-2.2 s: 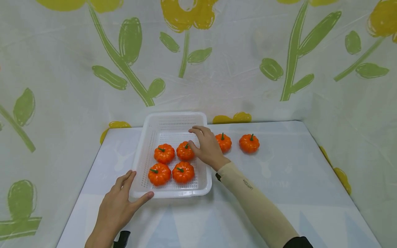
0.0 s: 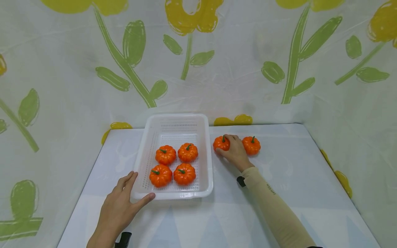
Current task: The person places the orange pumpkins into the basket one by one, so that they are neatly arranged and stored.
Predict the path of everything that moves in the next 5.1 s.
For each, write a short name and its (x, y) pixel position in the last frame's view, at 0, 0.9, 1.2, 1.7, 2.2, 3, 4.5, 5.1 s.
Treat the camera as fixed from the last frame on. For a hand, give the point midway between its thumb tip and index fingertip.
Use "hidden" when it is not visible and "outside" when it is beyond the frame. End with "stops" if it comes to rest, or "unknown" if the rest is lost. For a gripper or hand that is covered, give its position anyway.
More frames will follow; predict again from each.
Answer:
small orange pumpkin: (222, 145) (223, 137) (221, 133) (210, 125) (189, 122) (170, 127) (166, 137) (166, 137)
right hand: (219, 143) (221, 135) (219, 130) (208, 123) (185, 120) (166, 126) (168, 136) (169, 132)

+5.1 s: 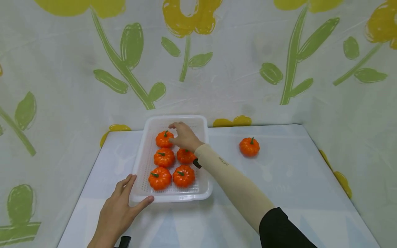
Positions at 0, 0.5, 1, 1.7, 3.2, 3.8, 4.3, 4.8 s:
right hand: (167, 134) (171, 135) (190, 132) (232, 144) (250, 145) (251, 146) (251, 146) (245, 142)

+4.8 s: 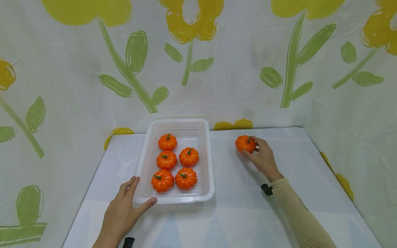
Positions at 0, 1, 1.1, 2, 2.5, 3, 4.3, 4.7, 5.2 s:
small orange pumpkin: (246, 145) (218, 137) (214, 136) (190, 130) (185, 134) (186, 137) (187, 141) stops
right hand: (246, 145) (218, 138) (213, 138) (188, 130) (182, 134) (183, 137) (184, 140) (184, 136) (192, 135)

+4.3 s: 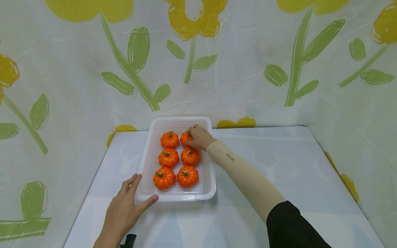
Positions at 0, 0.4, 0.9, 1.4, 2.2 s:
right hand: (187, 138) (186, 134) (194, 133) (224, 142) unknown

